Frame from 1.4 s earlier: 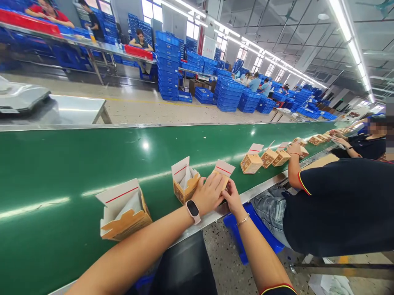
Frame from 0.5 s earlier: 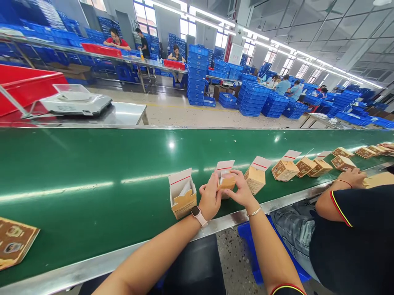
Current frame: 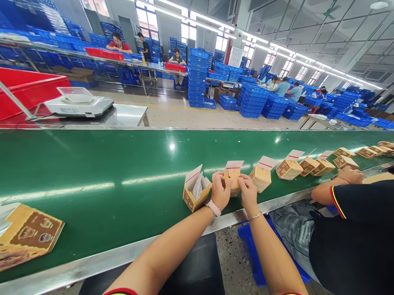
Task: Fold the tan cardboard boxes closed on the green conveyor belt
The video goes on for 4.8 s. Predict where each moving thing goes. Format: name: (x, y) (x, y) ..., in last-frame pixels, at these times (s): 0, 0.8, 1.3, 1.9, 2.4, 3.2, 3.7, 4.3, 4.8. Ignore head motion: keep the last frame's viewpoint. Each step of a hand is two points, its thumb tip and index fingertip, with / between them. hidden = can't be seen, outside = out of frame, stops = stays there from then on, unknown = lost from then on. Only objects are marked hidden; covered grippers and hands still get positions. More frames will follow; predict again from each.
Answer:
tan cardboard box: (233, 180) (265, 174) stops
tan cardboard box: (197, 192) (197, 192) (224, 187) (232, 185) (239, 184) (264, 177) stops
tan cardboard box: (28, 234) (28, 234) (28, 234) (28, 234) (28, 234) (28, 234) (160, 197) (188, 177) (201, 181)
left hand: (228, 179)/(226, 178) (245, 215)/(245, 212) (217, 191)/(219, 176) (230, 180)/(232, 177) (240, 177)/(234, 173) (145, 211)/(126, 196) (177, 198)/(162, 172) (195, 187)/(197, 173) (205, 175)/(201, 166)
right hand: (238, 178)/(236, 186) (253, 183)/(259, 176) (221, 191)/(217, 184) (237, 177)/(237, 178) (241, 177)/(244, 174) (200, 200)/(201, 184) (179, 212)/(193, 188) (193, 192)/(197, 176) (211, 173)/(214, 169)

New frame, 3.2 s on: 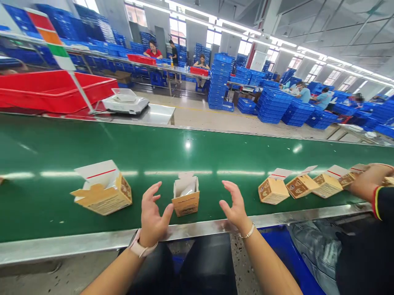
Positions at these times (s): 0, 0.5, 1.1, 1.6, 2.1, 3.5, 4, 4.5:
tan cardboard box: (186, 199) (202, 194) (219, 178) (225, 183) (234, 181) (252, 178) stops
tan cardboard box: (103, 193) (103, 193) (103, 193) (103, 193) (103, 193) (205, 191) (216, 190) (230, 185)
left hand: (172, 203)/(160, 187) (199, 196)/(187, 170) (214, 188)/(217, 175) (224, 177)/(220, 168) (227, 184)/(223, 179) (207, 185)/(208, 177) (177, 188)/(180, 185) (113, 166)/(98, 152)
right hand: (220, 201)/(222, 186) (200, 209)/(216, 188) (213, 192)/(216, 177) (230, 177)/(233, 173) (247, 176)/(252, 173) (205, 182)/(208, 178) (218, 185)/(218, 180) (206, 183)/(211, 174)

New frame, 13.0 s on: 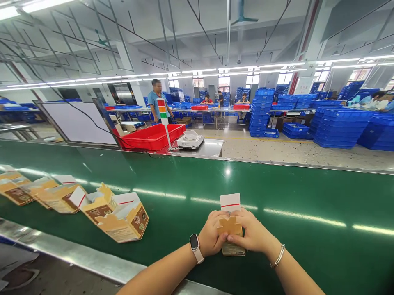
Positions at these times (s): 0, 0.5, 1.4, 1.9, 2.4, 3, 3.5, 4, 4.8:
tan cardboard box: (231, 232) (249, 239) (280, 255) (295, 247) (377, 248) stops
tan cardboard box: (125, 221) (125, 221) (125, 221) (125, 221) (203, 231) (246, 235) (252, 236) (258, 243) (390, 292)
tan cardboard box: (97, 205) (97, 205) (97, 205) (97, 205) (97, 205) (97, 205) (97, 205) (97, 205) (200, 223)
left hand: (228, 236)/(235, 224) (241, 236)/(248, 232) (269, 234)/(267, 224) (153, 240)/(128, 233) (209, 231)/(199, 207) (250, 249)/(242, 218) (251, 234)/(254, 229) (263, 234)/(256, 214) (196, 225)/(199, 213)
right hand: (225, 239)/(225, 233) (246, 233)/(243, 237) (274, 229)/(274, 224) (285, 247)/(282, 240) (306, 232)/(306, 218) (245, 247)/(235, 229) (259, 233)/(260, 236) (263, 225)/(265, 218) (194, 245)/(189, 227)

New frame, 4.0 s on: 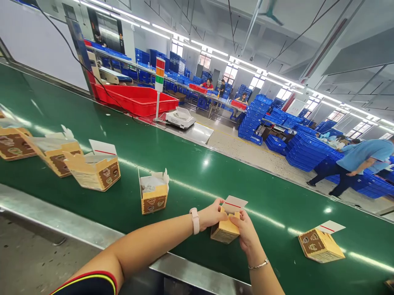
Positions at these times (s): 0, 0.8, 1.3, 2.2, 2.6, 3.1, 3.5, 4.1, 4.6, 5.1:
tan cardboard box: (226, 227) (363, 284) stops
tan cardboard box: (154, 193) (180, 202) (177, 205) (205, 216) (211, 226) (227, 229) (242, 227) (304, 240) stops
tan cardboard box: (95, 170) (95, 170) (95, 170) (95, 170) (95, 170) (95, 170) (95, 170) (198, 211) (216, 214) (232, 224)
left hand: (229, 221)/(228, 205) (174, 202)/(178, 192) (155, 204)/(153, 190) (200, 213)/(198, 222) (211, 218)/(211, 207) (224, 217)/(219, 207) (192, 241)/(197, 244) (192, 219)/(197, 197) (208, 226)/(216, 210) (225, 220)/(223, 223)
right hand: (231, 214)/(234, 209) (166, 219)/(165, 203) (178, 269)/(188, 249) (206, 215)/(202, 224) (212, 215)/(213, 207) (221, 236)/(231, 226) (241, 236)/(240, 234) (203, 222)/(206, 198) (205, 235)/(205, 217) (229, 222)/(229, 227)

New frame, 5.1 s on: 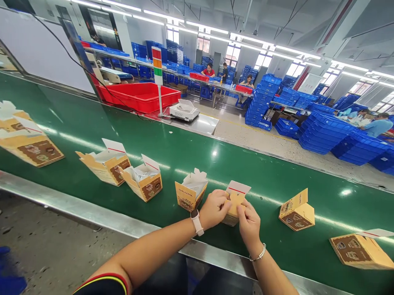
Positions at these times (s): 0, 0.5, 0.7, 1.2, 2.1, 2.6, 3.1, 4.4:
tan cardboard box: (234, 205) (243, 214) (247, 218) (260, 219) (317, 239) stops
tan cardboard box: (191, 192) (191, 192) (191, 192) (191, 192) (244, 212) (258, 225) (275, 235) (300, 242)
left hand: (231, 204)/(230, 206) (244, 204)/(241, 197) (249, 204)/(244, 200) (258, 204)/(253, 200) (238, 210)/(242, 194) (239, 202)/(241, 197) (264, 270)/(269, 240) (288, 245)/(287, 232)
right hand: (236, 206)/(236, 210) (244, 203)/(245, 198) (248, 204)/(248, 200) (258, 221)/(267, 217) (237, 217)/(243, 199) (239, 229)/(244, 214) (288, 214)/(268, 211) (282, 226)/(280, 221)

